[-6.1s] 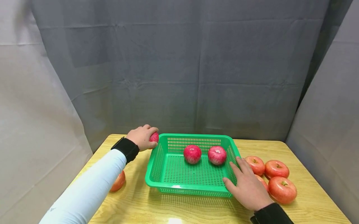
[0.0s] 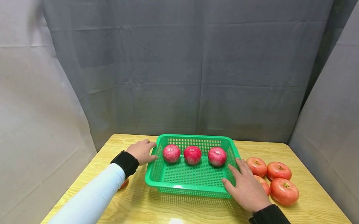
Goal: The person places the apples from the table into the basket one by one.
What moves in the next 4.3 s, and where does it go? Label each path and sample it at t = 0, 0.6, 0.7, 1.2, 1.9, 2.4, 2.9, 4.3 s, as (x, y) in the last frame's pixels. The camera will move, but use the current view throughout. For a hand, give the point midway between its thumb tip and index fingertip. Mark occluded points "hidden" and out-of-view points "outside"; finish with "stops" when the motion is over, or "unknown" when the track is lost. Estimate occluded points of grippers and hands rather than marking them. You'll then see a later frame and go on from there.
red-yellow apple: (121, 180) (121, 180) (121, 180) (121, 180) (120, 178) (123, 176) (124, 175) (140, 156)
left hand: (162, 151) (145, 162) (143, 164) (135, 170) (134, 171) (136, 169) (137, 168) (152, 152)

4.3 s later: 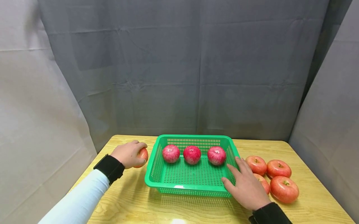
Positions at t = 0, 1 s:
red-yellow apple: (139, 157) (156, 149)
left hand: (151, 153) (167, 146)

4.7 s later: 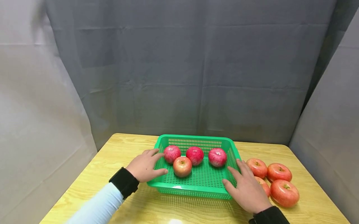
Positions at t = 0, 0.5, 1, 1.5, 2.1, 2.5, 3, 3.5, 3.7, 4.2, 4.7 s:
right hand: (229, 171) (229, 171) (229, 171) (229, 171) (233, 168) (259, 174) (252, 180) (248, 183) (248, 184) (255, 186) (257, 176)

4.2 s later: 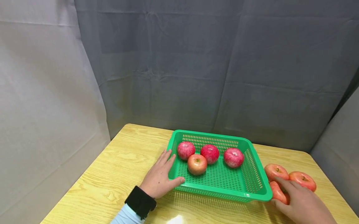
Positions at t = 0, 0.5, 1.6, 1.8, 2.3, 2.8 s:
orange-red apple: (279, 193) (282, 186) (253, 162) (244, 161) (231, 161) (224, 166)
right hand: (276, 192) (279, 181) (250, 159) (241, 159) (230, 158) (223, 160)

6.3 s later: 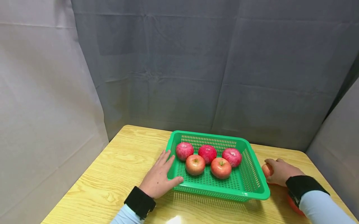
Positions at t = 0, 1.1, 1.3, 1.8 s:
orange-red apple: (272, 172) (271, 168) (271, 164) hidden
right hand: (267, 170) (269, 164) (269, 162) unknown

